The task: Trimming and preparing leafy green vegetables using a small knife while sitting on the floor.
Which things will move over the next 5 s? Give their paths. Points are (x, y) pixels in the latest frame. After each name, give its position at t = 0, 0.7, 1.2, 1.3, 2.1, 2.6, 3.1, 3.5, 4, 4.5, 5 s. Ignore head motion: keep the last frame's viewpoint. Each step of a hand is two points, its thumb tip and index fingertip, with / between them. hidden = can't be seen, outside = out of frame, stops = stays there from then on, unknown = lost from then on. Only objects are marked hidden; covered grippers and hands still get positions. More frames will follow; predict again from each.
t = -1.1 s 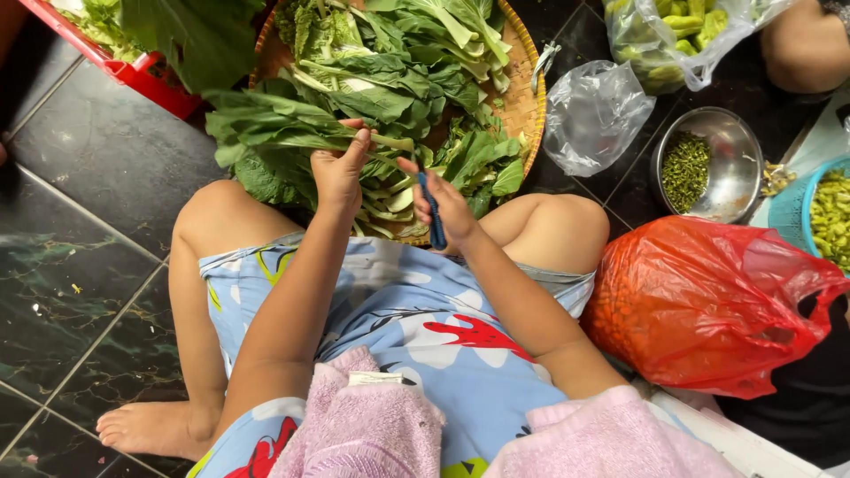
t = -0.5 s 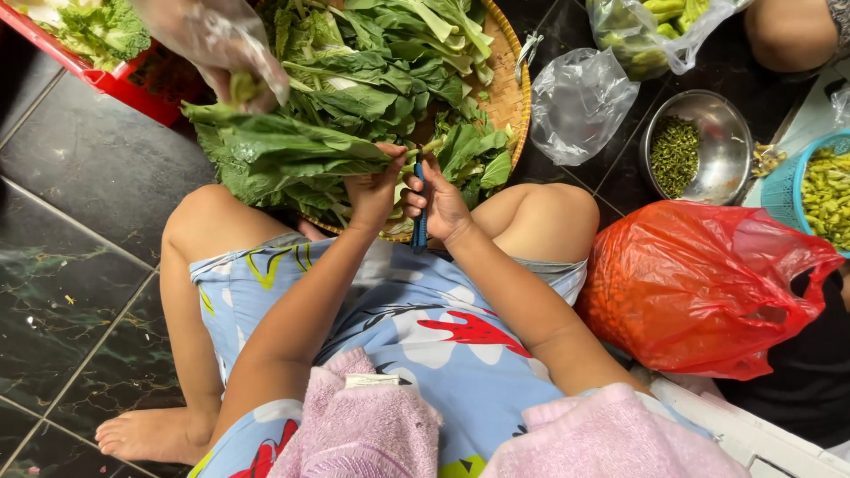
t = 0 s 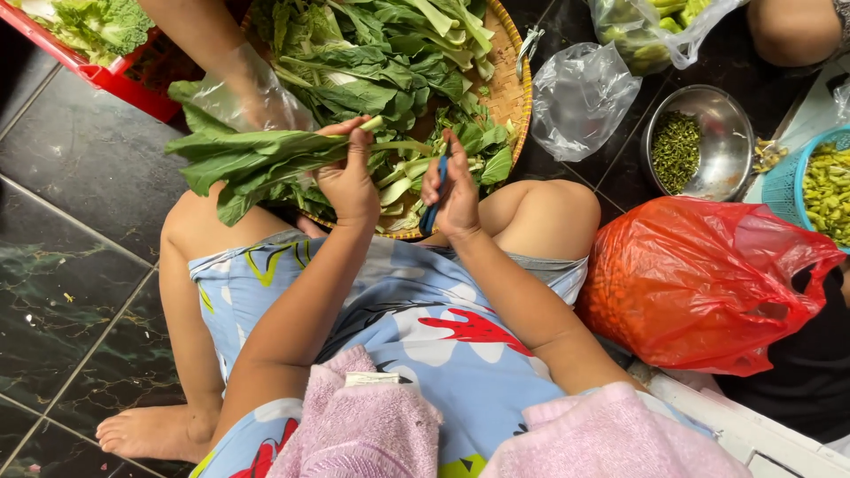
small blue-handled knife: (436, 190) (437, 196) (403, 167) (378, 168) (378, 181) (368, 199) (367, 193) (358, 202) (412, 180) (472, 147) (502, 121)
bunch of leafy greens: (272, 154) (265, 164) (222, 127) (211, 123) (233, 124) stops
leafy stalk with pale stem: hidden hidden (296, 124) (296, 124) (293, 118) (296, 117) (289, 116) (286, 119) (278, 123) hidden hidden
broad green leaf: hidden hidden hidden hidden hidden hidden hidden hidden (363, 97) (363, 97) (370, 49)
left hand: (359, 129)/(352, 131) (376, 136)/(366, 138) (283, 154)/(269, 134) (288, 156)/(276, 137) (309, 160)/(327, 147) (307, 159)/(328, 151) (315, 148)/(317, 149) (316, 148)/(325, 151) (326, 208)/(320, 180) (334, 99)/(340, 86) (325, 81)/(325, 74)
right hand: (450, 157)/(441, 133) (460, 149)/(449, 167) (376, 169)/(379, 155) (351, 178)/(357, 154) (350, 164)/(346, 157) (341, 185)/(346, 173) (349, 165)/(345, 161) (351, 166)/(346, 149) (448, 133)/(445, 134) (500, 103)/(493, 113) (494, 79)/(536, 73)

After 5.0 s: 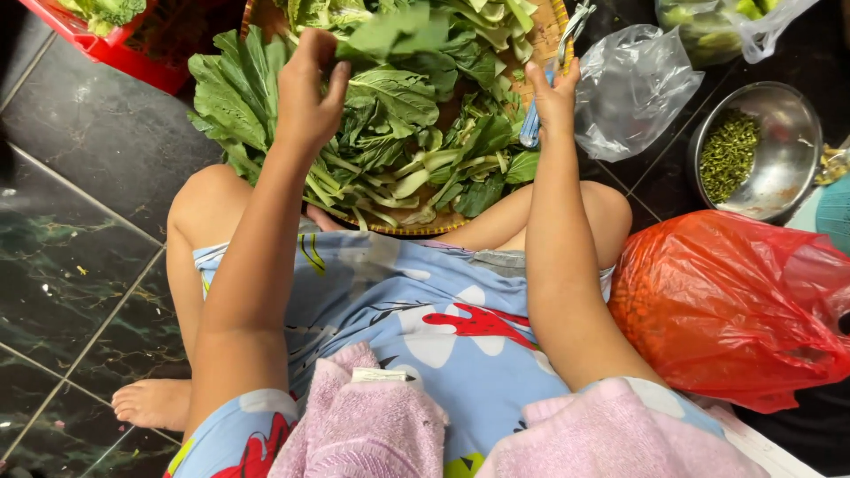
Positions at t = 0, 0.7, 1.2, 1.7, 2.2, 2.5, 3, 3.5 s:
broad green leaf: (392, 33) (233, 105) (227, 139) hidden hidden hidden hidden hidden
long green leaf with stem: (396, 96) (381, 89) (371, 122) (288, 145) (263, 146) (298, 145) (276, 132) (276, 132)
left hand: (340, 68)/(340, 60) (279, 154)/(272, 165) (380, 153)/(328, 102) (344, 151)/(348, 138) (287, 191)/(284, 147) (265, 159)/(263, 138) (301, 154)/(282, 140) (261, 154)/(238, 141)
right hand: (530, 64)/(579, 57) (394, 100)/(398, 73) (394, 102)/(400, 93) (381, 173)/(380, 147) (351, 179)/(337, 169) (415, 158)/(401, 148) (421, 159)/(418, 131) (376, 109)/(373, 87)

